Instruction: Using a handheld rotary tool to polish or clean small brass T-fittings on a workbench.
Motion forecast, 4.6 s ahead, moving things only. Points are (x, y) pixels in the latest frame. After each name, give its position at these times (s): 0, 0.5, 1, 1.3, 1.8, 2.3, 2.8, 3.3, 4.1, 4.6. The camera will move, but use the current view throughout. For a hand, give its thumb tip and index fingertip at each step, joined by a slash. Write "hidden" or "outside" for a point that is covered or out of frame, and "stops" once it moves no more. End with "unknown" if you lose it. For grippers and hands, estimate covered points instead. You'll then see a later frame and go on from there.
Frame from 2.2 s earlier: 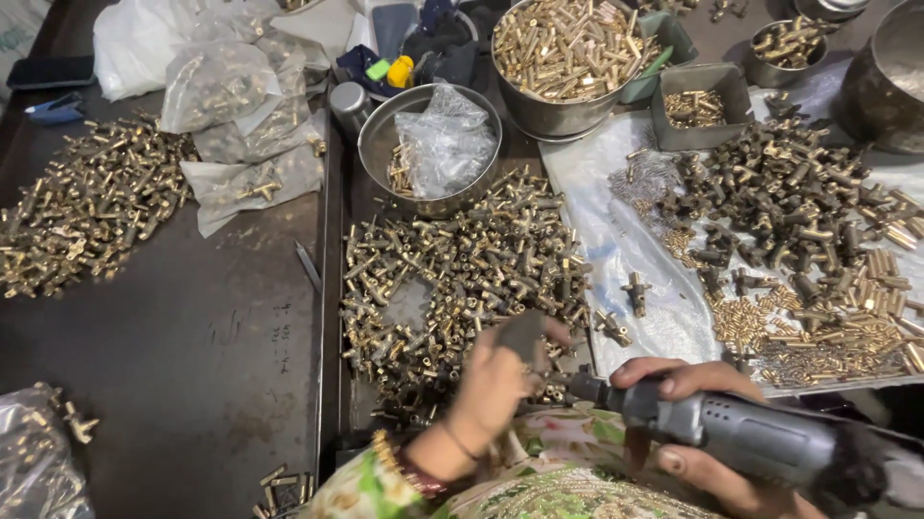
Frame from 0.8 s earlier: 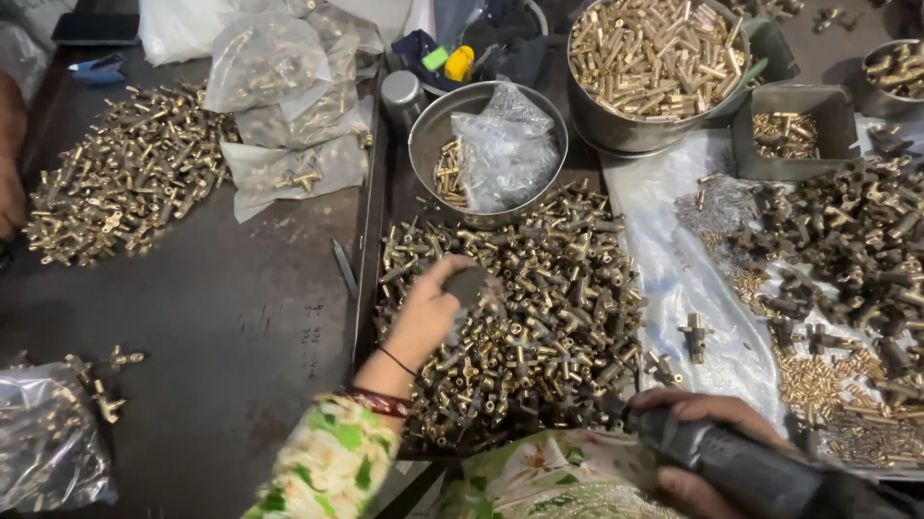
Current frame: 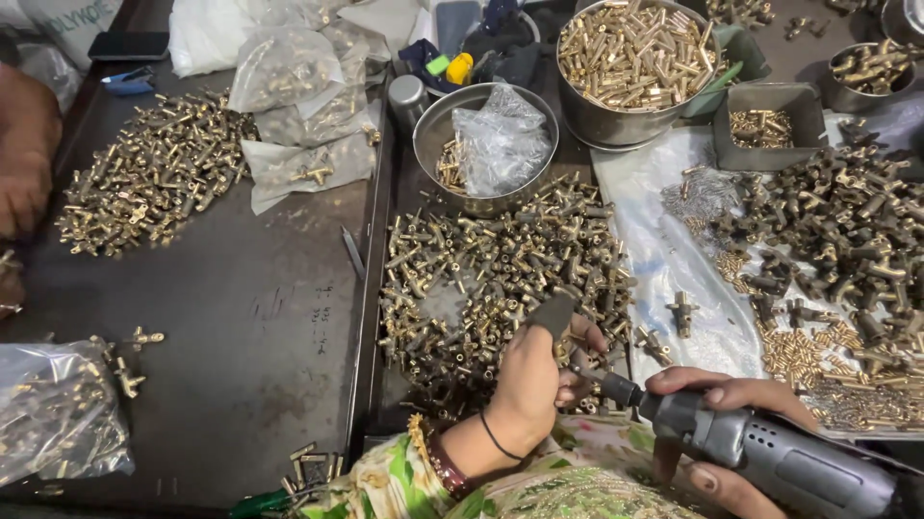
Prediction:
gray handheld rotary tool: (765, 450) (752, 451) (725, 453) (722, 462) (759, 433) (766, 420) (752, 400) (755, 418) (770, 472) (740, 499)
small brass T-fitting: (566, 358) (557, 363) (321, 285) (205, 233) (205, 233) hidden hidden hidden hidden hidden
small brass T-fitting: hidden hidden hidden hidden (562, 360) (558, 375) (565, 386) (540, 377) (566, 379) (572, 384)
left hand: (556, 307)/(592, 341) (555, 330)/(586, 335) (471, 302)/(473, 273) (580, 320)/(592, 309) (562, 318)/(582, 345) (554, 320)/(591, 359) (550, 360)/(580, 347) (532, 330)/(572, 350) (566, 349)/(608, 351) (586, 347)/(618, 366)
right hand: (687, 456)/(707, 398) (674, 456)/(690, 405) (655, 462)/(666, 409) (654, 463)/(666, 414) (693, 449)/(708, 384) (729, 445)/(715, 372) (727, 410)/(696, 360) (722, 455)/(704, 379) (700, 485)/(724, 417) (747, 501)/(701, 475)

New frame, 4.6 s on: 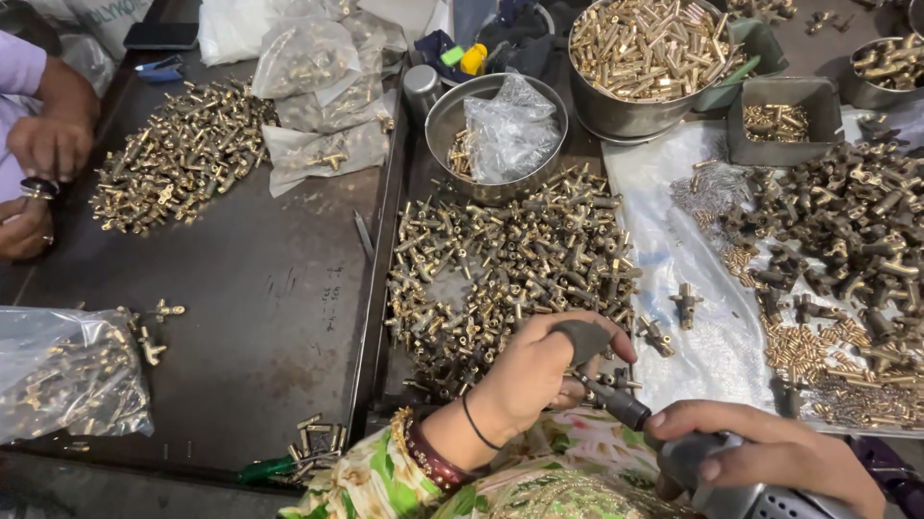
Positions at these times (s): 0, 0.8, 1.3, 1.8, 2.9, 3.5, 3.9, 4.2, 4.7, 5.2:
gray handheld rotary tool: (744, 490) (780, 472) (771, 484) (768, 405) (777, 428) (771, 444) (759, 447) (758, 441) (750, 425) (801, 433)
small brass T-fitting: (576, 369) (573, 372) (586, 382) (686, 395) (567, 357) (561, 361) (552, 361) (548, 361) (669, 390) (565, 335)
left hand: (592, 334)/(623, 353) (588, 334)/(622, 351) (590, 348)/(631, 351) (715, 430)/(727, 337) (572, 302)/(609, 342) (578, 329)/(609, 345) (570, 324)/(601, 345) (570, 317)/(599, 346) (706, 453)/(732, 386) (575, 301)/(612, 315)
right hand: (751, 492)/(705, 465) (710, 480)/(733, 412) (719, 500)/(725, 444) (658, 411)/(664, 358) (708, 448)/(724, 377) (696, 454)/(719, 388) (689, 463)/(708, 395) (685, 460)/(705, 390) (673, 433)/(666, 401) (717, 438)/(745, 373)

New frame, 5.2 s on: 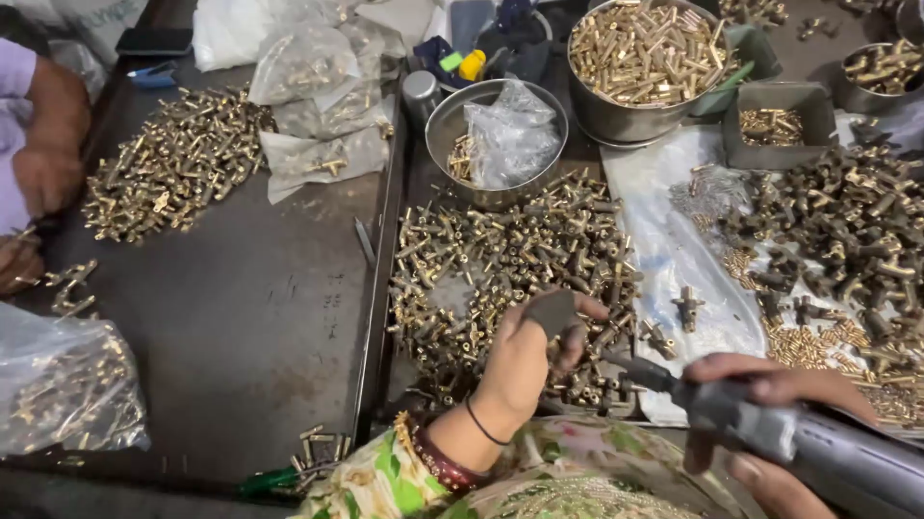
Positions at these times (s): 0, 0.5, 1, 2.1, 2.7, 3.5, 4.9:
gray handheld rotary tool: (794, 440) (786, 445) (799, 472) (754, 433) (750, 433) (762, 403) (740, 430)
small brass T-fitting: (563, 346) (578, 353) (603, 371) (238, 270) stops
small brass T-fitting: hidden hidden hidden hidden (558, 372) (556, 383) (171, 293)
left hand: (571, 311)/(607, 324) (575, 300)/(621, 347) (604, 333)/(638, 351) (521, 350)/(516, 322) (557, 331)/(561, 359) (551, 328)/(589, 345) (515, 317)/(529, 297)
right hand: (713, 446)/(739, 381) (718, 461)/(738, 393) (729, 480)/(748, 414) (696, 442)/(717, 392) (681, 449)/(695, 391) (730, 429)/(712, 369) (677, 447)/(690, 392)

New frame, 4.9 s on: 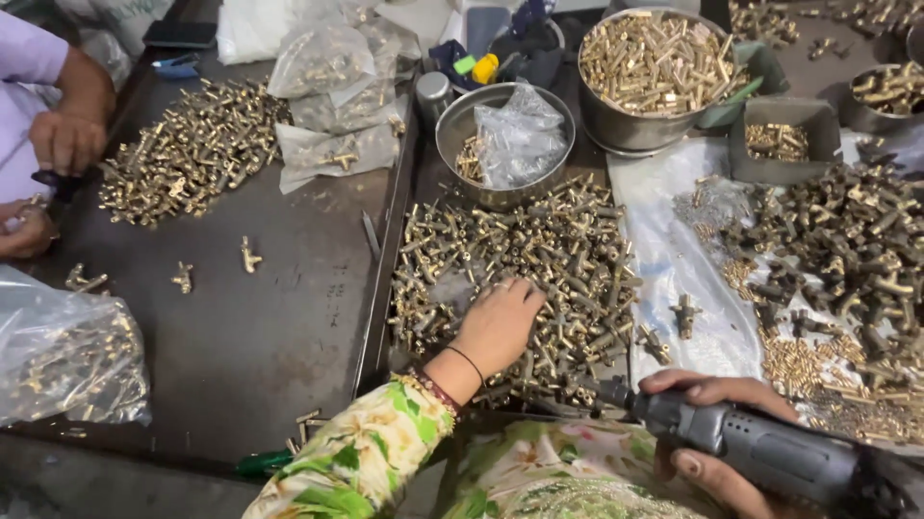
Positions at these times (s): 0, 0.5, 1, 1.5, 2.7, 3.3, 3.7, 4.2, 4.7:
gray handheld rotary tool: (744, 440) (743, 440) (737, 443) (742, 440) (721, 432) (720, 425) (725, 434) (727, 466) (712, 478)
small brass T-fitting: hidden hidden (556, 367) (545, 362) (259, 301) (183, 295) stops
left hand: (522, 317)/(537, 299) (496, 314)/(509, 299) (571, 338)/(582, 364) (544, 310)/(583, 347) (482, 305)/(497, 273) (499, 319)/(525, 310) (554, 324)/(568, 351) (547, 325)/(578, 358) (542, 341)/(570, 357)
right hand: (679, 453)/(694, 398) (679, 458)/(691, 407) (665, 458)/(691, 392) (673, 457)/(693, 398) (662, 443)/(682, 390) (657, 446)/(672, 395) (656, 452)/(678, 390) (655, 472)/(677, 421) (646, 479)/(660, 437)

